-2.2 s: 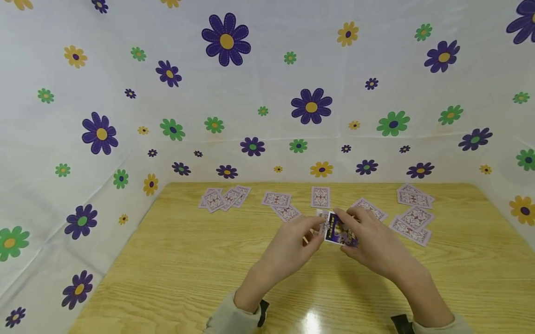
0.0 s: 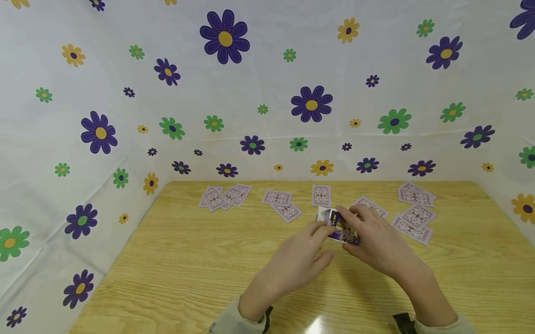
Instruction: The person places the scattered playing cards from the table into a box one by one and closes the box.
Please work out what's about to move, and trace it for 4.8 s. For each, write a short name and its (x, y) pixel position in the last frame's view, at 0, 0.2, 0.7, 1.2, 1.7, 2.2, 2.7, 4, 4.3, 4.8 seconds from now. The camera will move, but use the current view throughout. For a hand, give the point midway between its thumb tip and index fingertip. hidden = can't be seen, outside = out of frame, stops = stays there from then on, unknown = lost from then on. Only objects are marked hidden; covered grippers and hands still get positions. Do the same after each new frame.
red-patterned playing card: (215, 199) (215, 199) (215, 199) (215, 199) (215, 199) (215, 199) (217, 197) (232, 210) (237, 215) (252, 209)
left hand: (323, 236) (321, 233) (319, 229) (310, 222) (284, 208) (243, 194) (217, 195) (220, 213) (222, 210) (234, 202)

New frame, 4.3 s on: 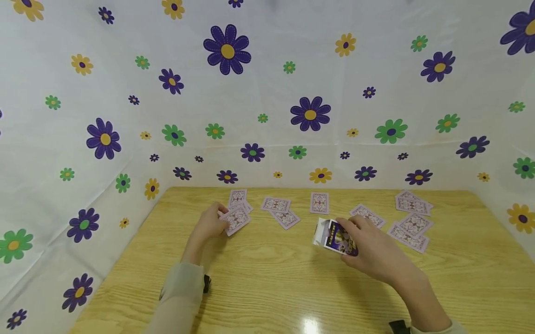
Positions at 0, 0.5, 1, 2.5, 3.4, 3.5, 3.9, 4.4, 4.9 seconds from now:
red-patterned playing card: (237, 220) (251, 214) (273, 204) (301, 227) (305, 229) (307, 229) (313, 231) (317, 231) (319, 231)
left hand: (221, 215) (234, 207) (253, 205) (285, 216) (290, 216) (292, 218) (298, 220) (303, 221) (305, 225)

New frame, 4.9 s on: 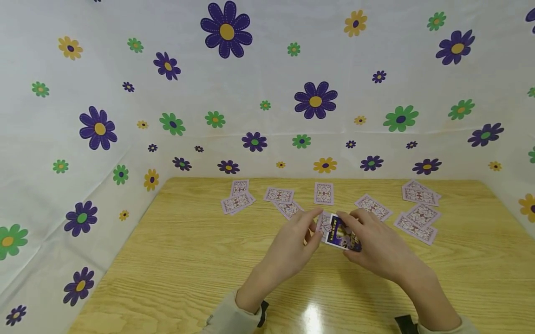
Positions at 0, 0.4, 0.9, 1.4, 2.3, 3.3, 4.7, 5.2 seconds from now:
left hand: (310, 219) (317, 224) (326, 239) (329, 241) (334, 250) (274, 203) (228, 204) (226, 200)

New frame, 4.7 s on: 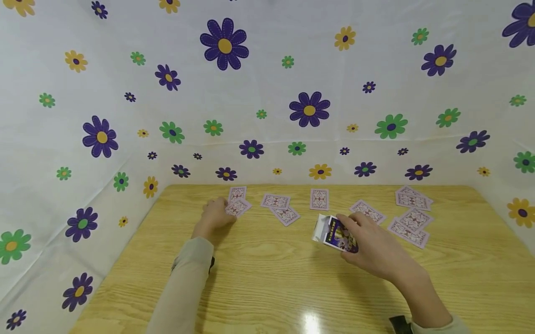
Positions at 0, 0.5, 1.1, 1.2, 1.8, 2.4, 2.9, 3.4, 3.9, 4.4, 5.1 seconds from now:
purple playing card box: (340, 235) (341, 232) (339, 232) (338, 231) (329, 223) (330, 226) (329, 227) (325, 230) (323, 233) stops
red-patterned playing card: (235, 208) (236, 209) (231, 206) (232, 202) (264, 207) (279, 211) (284, 217) (285, 218) (289, 223) (293, 227) (298, 226)
left hand: (226, 209) (224, 205) (219, 200) (218, 199) (247, 199) (262, 202) (268, 207) (271, 204) (277, 209) stops
right hand: (326, 230) (327, 228) (326, 228) (324, 228) (315, 220) (317, 224) (316, 224) (312, 226) (310, 229) stops

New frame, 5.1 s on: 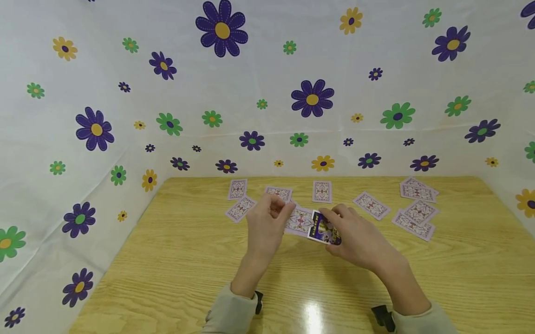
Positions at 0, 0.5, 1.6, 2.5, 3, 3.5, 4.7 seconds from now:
red-patterned playing card: (301, 222) (309, 221) (315, 219) hidden hidden hidden hidden
red-patterned playing card: (241, 209) (241, 209) (241, 209) (241, 209) (241, 209) (240, 209) (242, 225)
left hand: (281, 203) (292, 208) (304, 214) (277, 200) (229, 190) (228, 207) (230, 235)

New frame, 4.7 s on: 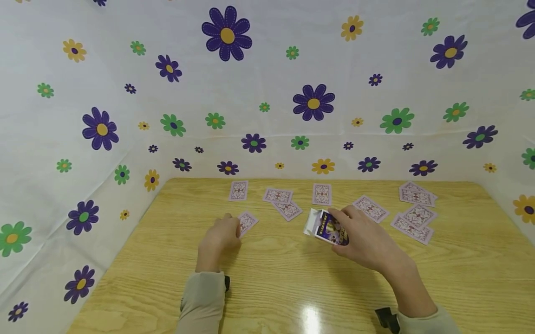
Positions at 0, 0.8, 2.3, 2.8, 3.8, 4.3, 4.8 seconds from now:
red-patterned playing card: (243, 225) (245, 228) (256, 238) (263, 229) (292, 211) (296, 214) (300, 217)
left hand: (231, 236) (233, 235) (240, 234) (251, 220) (271, 207) (275, 209) (281, 208)

